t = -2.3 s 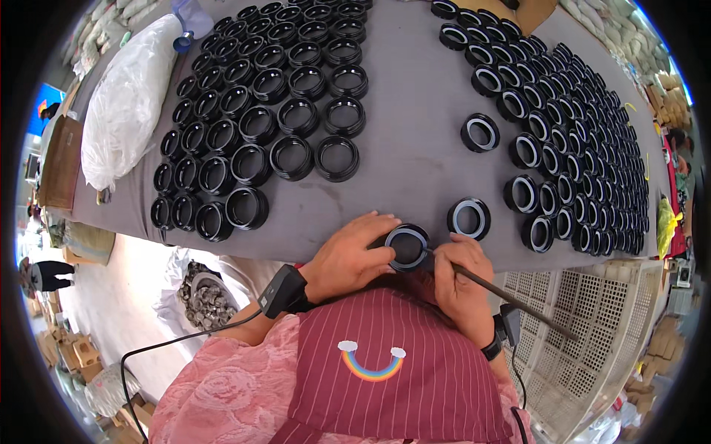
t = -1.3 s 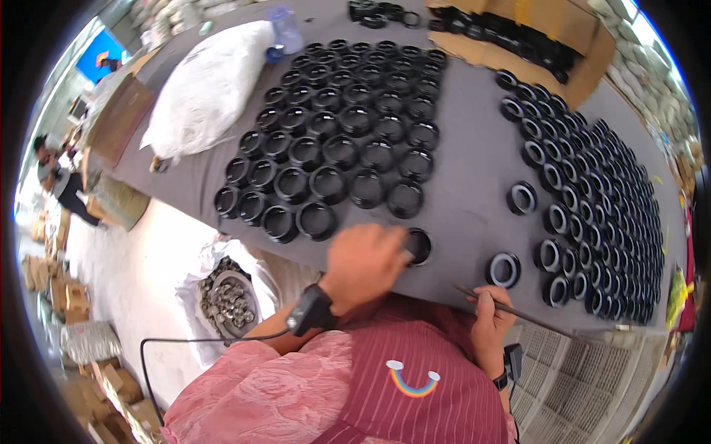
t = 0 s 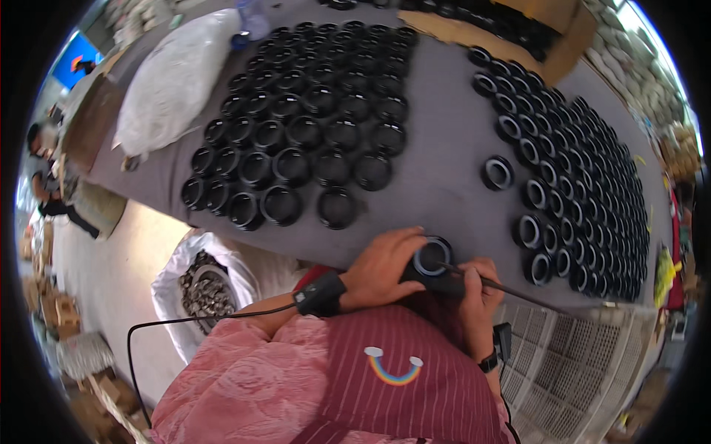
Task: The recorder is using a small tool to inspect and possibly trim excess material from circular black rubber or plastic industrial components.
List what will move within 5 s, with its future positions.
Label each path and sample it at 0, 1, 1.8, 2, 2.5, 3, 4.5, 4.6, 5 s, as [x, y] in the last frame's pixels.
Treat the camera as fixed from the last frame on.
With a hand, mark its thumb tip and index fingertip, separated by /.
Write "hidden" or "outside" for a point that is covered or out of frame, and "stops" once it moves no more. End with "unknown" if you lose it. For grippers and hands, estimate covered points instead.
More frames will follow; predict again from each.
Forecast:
long thin metal file: [513, 292] [516, 294] [508, 275] [504, 274] [480, 257] [477, 248] [471, 248] [463, 244] [486, 257]
black plastic ring: [432, 256] [430, 260] [414, 228] [403, 225] [377, 235] [377, 225] [370, 214] stops
left hand: [419, 289]/[426, 242] [413, 283]/[417, 267] [399, 230]/[390, 219] [389, 237]/[384, 219] [365, 259]/[357, 237] [373, 254]/[366, 232] [318, 227]/[287, 186] [319, 227]/[287, 186] [222, 189]/[188, 186]
right hand: [469, 271]/[462, 270] [461, 263]/[463, 264] [473, 258]/[464, 260] [462, 249]/[455, 252] [429, 238]/[425, 239] [428, 243]/[423, 245] [428, 236]/[424, 231] [426, 235]/[422, 231] [454, 240]/[447, 238]

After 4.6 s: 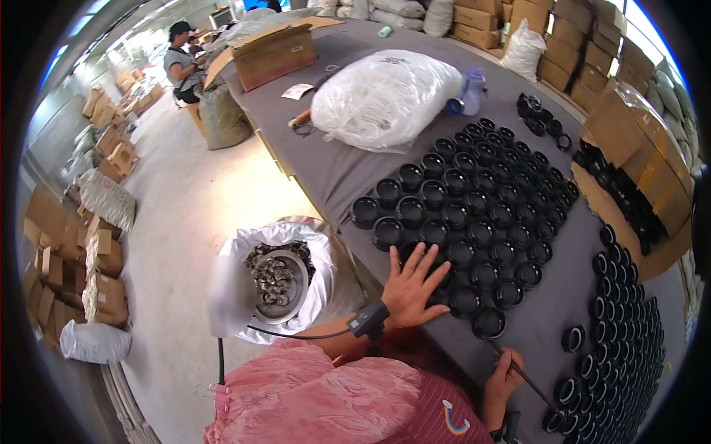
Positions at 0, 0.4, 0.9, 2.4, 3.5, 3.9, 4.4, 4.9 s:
long thin metal file: [524, 376] [531, 393] [530, 401] [530, 443] outside [566, 427] [550, 427] [550, 430]
black plastic ring: [573, 339] [573, 339] [573, 339] [519, 394] [542, 384] [558, 365] [570, 357] [570, 357]
black plastic ring: [567, 391] [567, 391] [567, 391] [567, 391] [567, 391] [566, 388] [521, 389] [515, 391]
left hand: [446, 309]/[446, 264] [394, 227]/[363, 200] [409, 235]/[381, 202] [486, 397]/[500, 390] [521, 372]/[516, 368] [527, 366]/[549, 348] [500, 392]/[522, 386] [499, 394]/[510, 391]
right hand: [505, 357]/[503, 352] [519, 370]/[514, 367] [516, 374]/[512, 369] [511, 408]/[510, 408] [538, 423]/[536, 420] [571, 396]/[569, 395] [531, 404]/[523, 401] [526, 407]/[524, 406]

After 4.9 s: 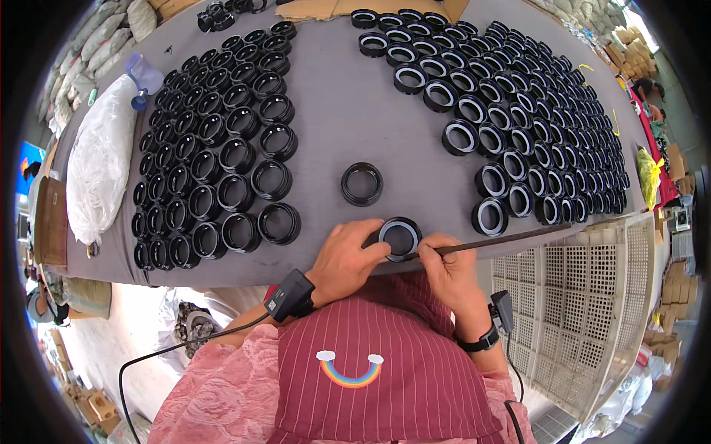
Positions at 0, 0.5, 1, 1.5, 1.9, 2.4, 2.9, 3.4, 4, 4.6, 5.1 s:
long thin metal file: [487, 242] [469, 249] [477, 247] [528, 291] [496, 249] [487, 256] [505, 256] [487, 253] [490, 254] [504, 200] [474, 168]
black plastic ring: [399, 239] [400, 238] [371, 228] [351, 207] [327, 196] stops
black plastic ring: [490, 218] [490, 218] [490, 218] [494, 217] [431, 235] [412, 243] [414, 244] [415, 242] [397, 224] [377, 199] [381, 176]
black plastic ring: [460, 138] [460, 138] [460, 138] [460, 138] [460, 138] [460, 138] [460, 138] [460, 138] [460, 138] [461, 138] [423, 212]
left hand: [381, 260]/[386, 249] [382, 259]/[385, 249] [349, 217]/[343, 218] [375, 253]/[370, 224] [411, 270]/[415, 243] [396, 266]/[399, 254] [398, 265]/[400, 255] [402, 261]/[400, 251] [373, 246]/[362, 239] [384, 237]/[388, 223] [410, 243]/[407, 214]
right hand: [422, 247]/[420, 248] [409, 242]/[407, 240] [420, 245]/[415, 252] [492, 239]/[486, 235] [440, 239]/[437, 237] [432, 251]/[424, 257] [443, 243]/[442, 245] [458, 240]/[447, 242] [442, 238]/[434, 240] [478, 160]/[476, 152] [435, 201]/[433, 207]

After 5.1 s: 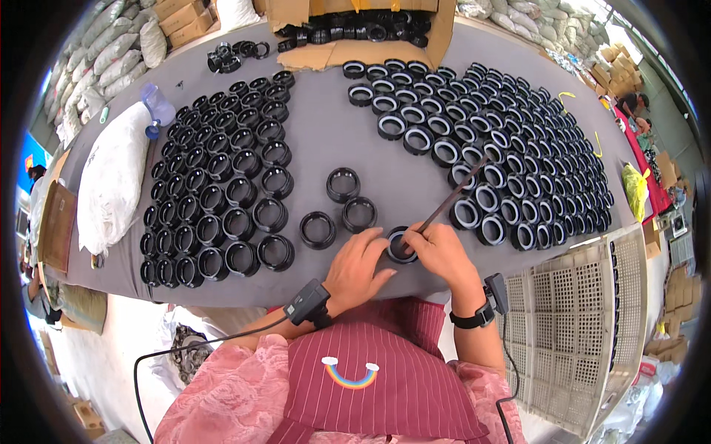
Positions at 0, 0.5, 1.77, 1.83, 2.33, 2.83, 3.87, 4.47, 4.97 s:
long thin metal file: [447, 203] [468, 265] [453, 270] [447, 267] [497, 237] [468, 253] [455, 282] [440, 263] [467, 282]
black plastic ring: [402, 244] [399, 261] [366, 250] [363, 251] [355, 241] stops
black plastic ring: [464, 213] [464, 213] [464, 213] [464, 213] [465, 214] [395, 267] [392, 265] [335, 273] [314, 259]
left hand: [389, 271]/[386, 245] [387, 282]/[387, 270] [351, 263]/[343, 255] [352, 269]/[345, 257] [359, 269]/[359, 254] [384, 290]/[384, 269] [386, 288]/[384, 278] [322, 272]/[331, 278] [302, 281]/[294, 266]
right hand: [412, 233]/[411, 240] [413, 267]/[409, 270] [408, 264]/[404, 271] [397, 265]/[393, 269] [466, 220]/[468, 218] [421, 259]/[414, 266] [400, 260]/[399, 261] [386, 284]/[387, 290] [417, 264]/[413, 260]

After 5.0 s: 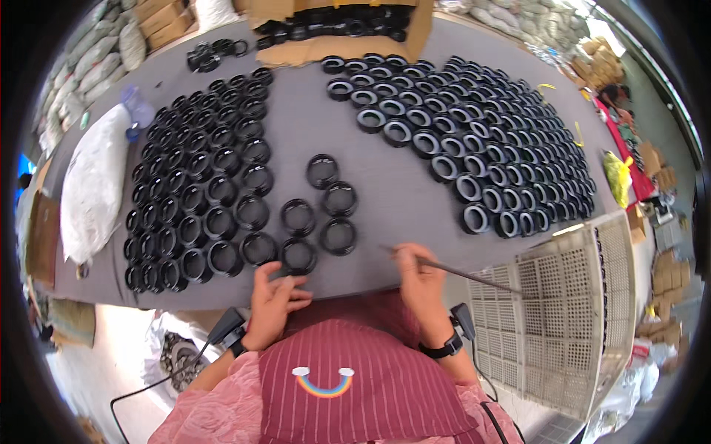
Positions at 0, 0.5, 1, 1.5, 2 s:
long thin metal file: [453, 271] [485, 235] [447, 197] [408, 154] [404, 163]
black plastic ring: [474, 219] [433, 227] [376, 259] stops
left hand: [288, 278]/[278, 264] [347, 298]/[344, 289] [362, 293]/[367, 278] [363, 298]/[382, 286] [365, 295]/[378, 282]
right hand: [402, 255]/[397, 252] [440, 231]/[440, 232] [397, 191]/[395, 192] [365, 162]/[361, 166] [357, 187]/[351, 196]

